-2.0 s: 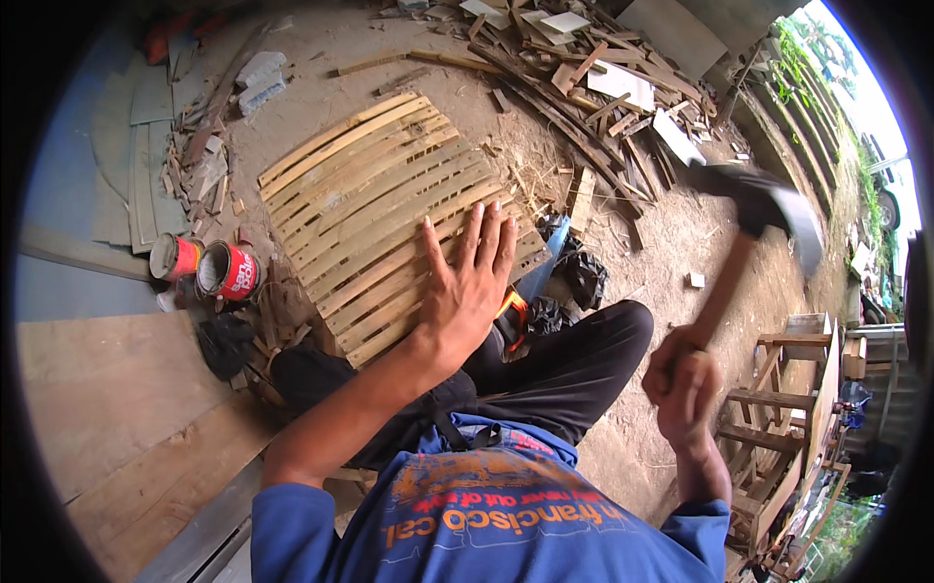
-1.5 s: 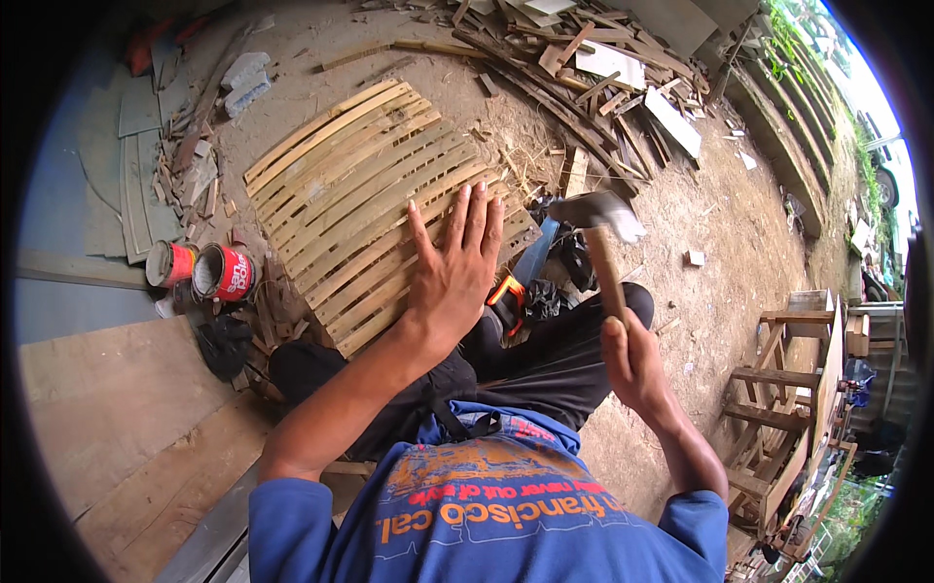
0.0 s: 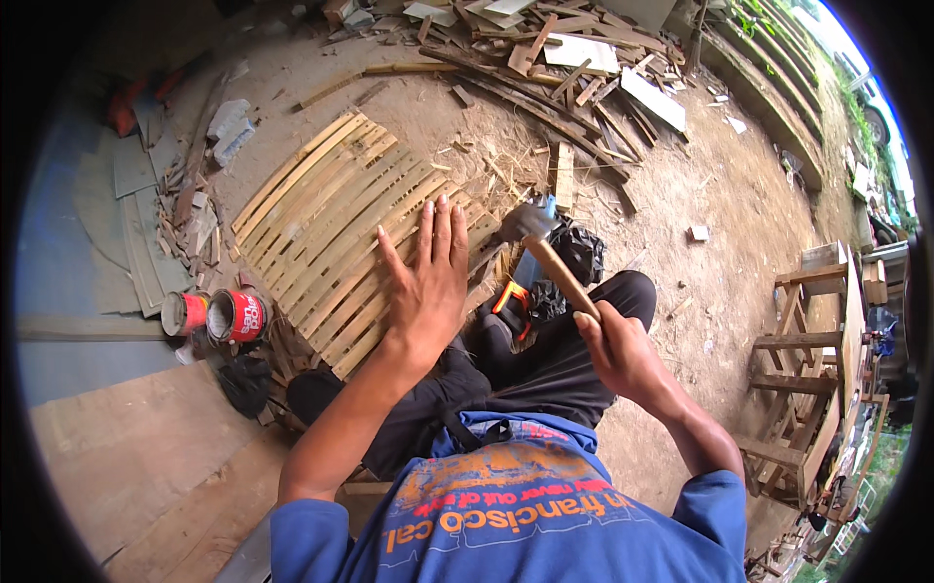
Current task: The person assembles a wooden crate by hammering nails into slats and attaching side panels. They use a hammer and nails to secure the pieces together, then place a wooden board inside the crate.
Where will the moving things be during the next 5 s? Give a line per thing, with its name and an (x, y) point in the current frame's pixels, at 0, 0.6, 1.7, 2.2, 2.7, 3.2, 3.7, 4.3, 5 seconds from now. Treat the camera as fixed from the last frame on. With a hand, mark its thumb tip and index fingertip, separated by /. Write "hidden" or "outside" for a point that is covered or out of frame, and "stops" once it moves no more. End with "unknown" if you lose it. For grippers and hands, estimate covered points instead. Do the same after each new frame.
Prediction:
slatted wooden crate: (362, 240) (364, 243) (392, 237) (390, 241) (386, 243) (401, 245) (382, 284) (354, 250) (351, 251)
claw hammer with wooden handle: (555, 268) (590, 251) (518, 274) (435, 275) (452, 274) (517, 252) (538, 279) (495, 222) (522, 144)
left hand: (450, 276)/(457, 209) (449, 281)/(456, 215) (382, 342)/(410, 266) (389, 347)/(395, 272) (408, 347)/(402, 279) (390, 322)/(417, 246) (418, 334)/(388, 274) (357, 337)/(348, 333) (270, 279)/(267, 268)
right hand: (588, 318)/(600, 326) (600, 318)/(610, 327) (493, 322)/(506, 326) (439, 339)/(446, 302) (445, 338)/(452, 305) (504, 275)/(498, 292) (499, 324)/(517, 315) (463, 286)/(481, 270) (449, 216)/(486, 204)

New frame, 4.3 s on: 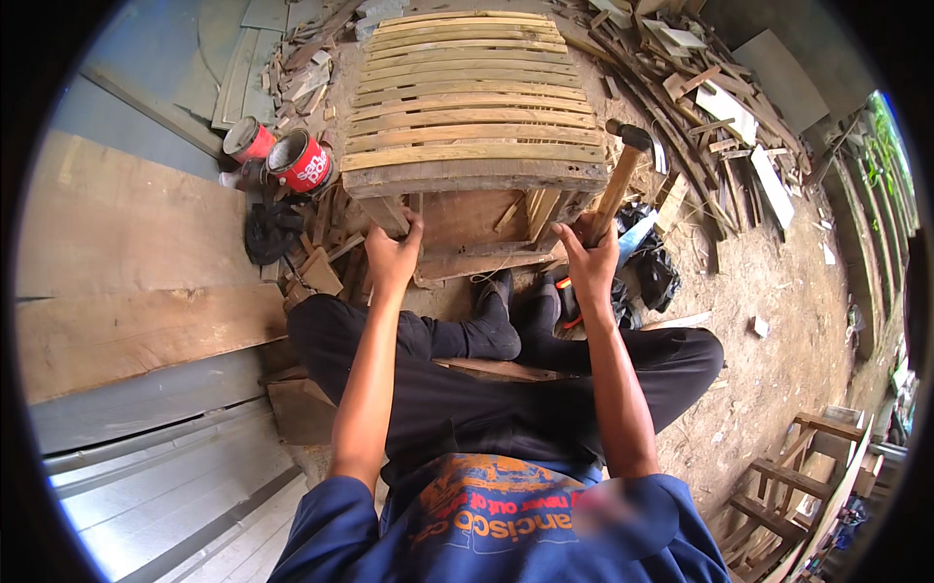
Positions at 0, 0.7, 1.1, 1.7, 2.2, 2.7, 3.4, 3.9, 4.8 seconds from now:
slatted wooden crate: (470, 131) (488, 100) (499, 81) (493, 166) (498, 157) (495, 153) (505, 144) (520, 151) (518, 147)
claw hammer with wooden handle: (617, 179) (717, 105) (737, 125) (651, 230) (717, 265) (712, 204) (654, 240) (627, 259) (623, 262)
left hand: (420, 218)/(413, 210) (384, 90)/(386, 81) outside/(372, 1) (521, 67)/(483, 38) (554, 263)/(518, 178) (550, 249)/(517, 201) (611, 234)/(587, 175) (550, 235)/(563, 201) (575, 215)/(584, 178)
right hand: (556, 223)/(579, 220) (604, 116)/(637, 134) (598, 145)/(632, 160) (584, 299)/(597, 297) (676, 299)/(661, 298) (675, 272)/(650, 271) (622, 262)/(615, 276) (602, 270)/(596, 282) (598, 271)/(593, 286)

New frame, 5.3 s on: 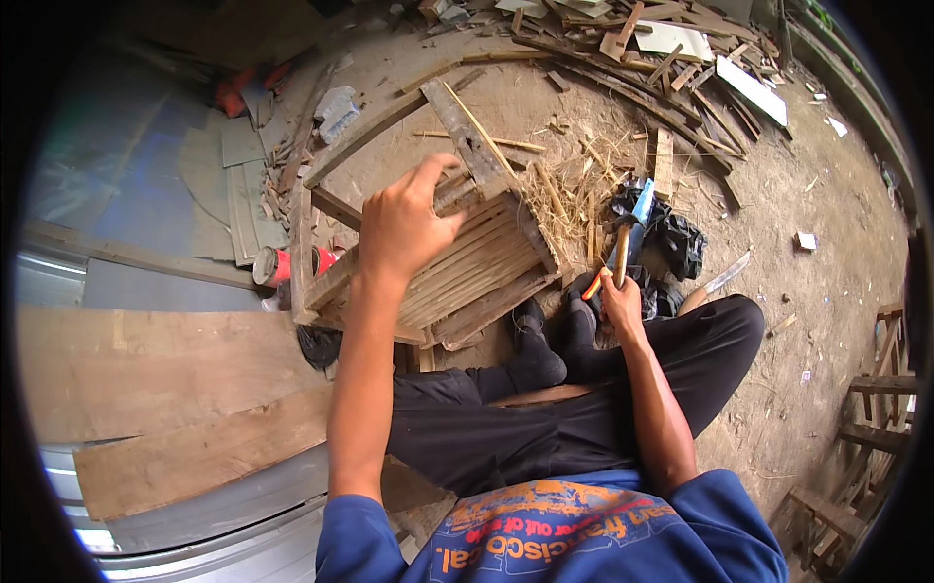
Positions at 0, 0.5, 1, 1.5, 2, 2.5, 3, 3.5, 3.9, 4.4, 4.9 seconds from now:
slatted wooden crate: (423, 226) (413, 222) (406, 209) (417, 202) (415, 203) (439, 259) (465, 308) (460, 216) (478, 233) (478, 234) (488, 236)
claw hammer with wooden handle: (622, 251) (623, 254) (619, 261) (616, 269) (617, 280) (590, 298) stops
left hand: (464, 205)/(450, 172) (422, 138)/(413, 113) (427, 140)/(412, 116) (411, 243)/(394, 214) (451, 253)/(410, 223) (477, 394)/(444, 342) (389, 393)/(380, 381) (425, 335)/(421, 339) (457, 355)/(442, 341) (392, 365)/(410, 346) (432, 354)/(455, 345)
right hand: (604, 270)/(604, 288) (604, 273)/(609, 291) (603, 276)/(607, 294) (607, 289)/(618, 304) (620, 297)/(636, 294) (515, 208)/(554, 165) (568, 330)/(583, 282) (555, 263)/(571, 238) (573, 287)/(583, 253) (622, 261)/(618, 255) (567, 298)/(586, 269)

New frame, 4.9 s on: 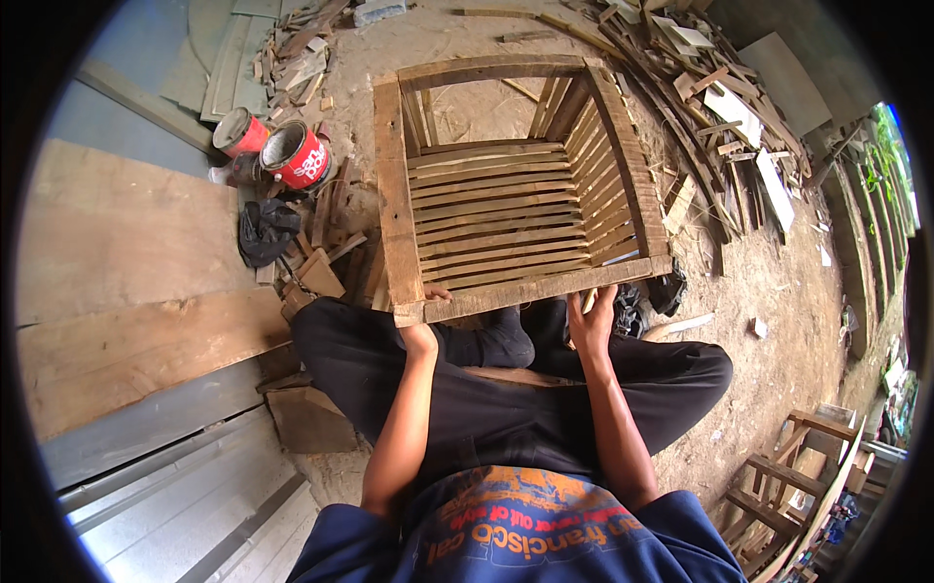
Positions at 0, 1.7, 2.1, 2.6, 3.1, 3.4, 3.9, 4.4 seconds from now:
slatted wooden crate: (511, 192) (478, 118) (429, 53) (392, 101) stops
long bamboo slat: (520, 89) (520, 89) (520, 89) (520, 89) (520, 89) (520, 89) (520, 89) (543, 65)
left hand: (411, 296)/(437, 293) (356, 186)/(360, 173) (376, 62)/(381, 82) (343, 104)/(357, 116) (436, 202)/(427, 196) (483, 210)/(477, 197) (481, 215)/(474, 204) (483, 224)/(471, 209)
right hand: (573, 289)/(600, 270) (622, 184)/(665, 134) (536, 113)/(557, 70) (574, 180)/(584, 160) (595, 173)/(605, 164) (551, 191)/(561, 175) (634, 162)/(651, 154) (572, 154)/(576, 144)

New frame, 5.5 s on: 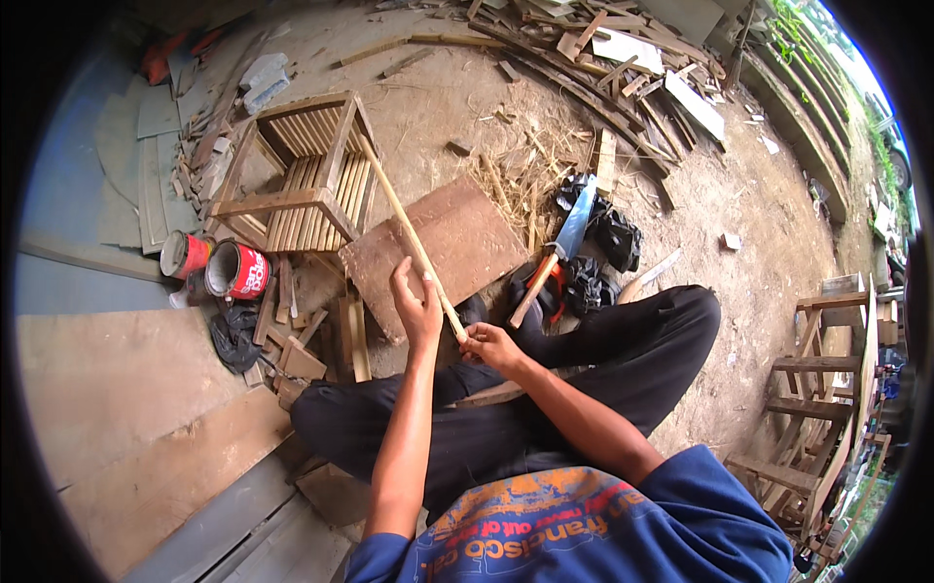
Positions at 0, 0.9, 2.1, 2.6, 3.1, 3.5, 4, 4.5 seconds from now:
slatted wooden crate: (299, 175) (299, 175) (299, 175) (299, 170) (272, 106) (348, 189) (383, 215) (384, 214)
long bamboo slat: (413, 238) (481, 229) (583, 257) (542, 201) (533, 156) (550, 176) outside (210, 495)
left hand: (424, 274)/(409, 260) (431, 289)/(425, 283) (367, 235)/(347, 241) (323, 180)/(335, 199) (164, 173)/(201, 163) (172, 313)/(226, 278) (249, 337)/(301, 295) (268, 373)/(301, 392)
right hand: (460, 335)/(461, 339) (539, 305)/(546, 298) (579, 232)/(552, 235) (545, 247)/(523, 249) (518, 204)/(502, 206) (535, 168)/(503, 165) (624, 97)/(577, 46) (513, 257)/(468, 235)

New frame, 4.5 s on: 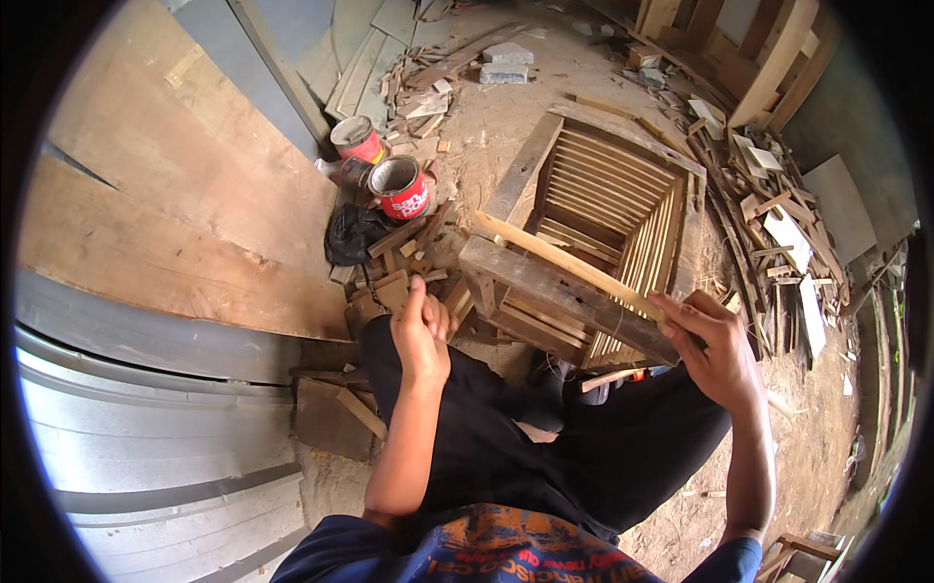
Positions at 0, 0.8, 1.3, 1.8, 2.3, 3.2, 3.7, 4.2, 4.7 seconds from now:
long bamboo slat: (591, 274) (584, 281) (599, 294) (608, 303) (602, 302) (601, 303) (600, 295) (601, 295) (609, 280)
left hand: (418, 274)/(431, 310) (465, 233)/(467, 222) (453, 230)/(453, 229) (441, 228)/(445, 226) (442, 228)/(443, 233) (441, 228)/(442, 232) (412, 233)/(454, 233) (458, 232)/(453, 237) (471, 220)/(468, 219)
right hand: (672, 326)/(658, 291) (670, 337)/(645, 304) (669, 344)/(668, 296) (683, 353)/(680, 326) (681, 353)/(678, 330) (680, 353)/(678, 329) (685, 349)/(686, 328) (682, 345)/(683, 330) (688, 331)/(692, 318)

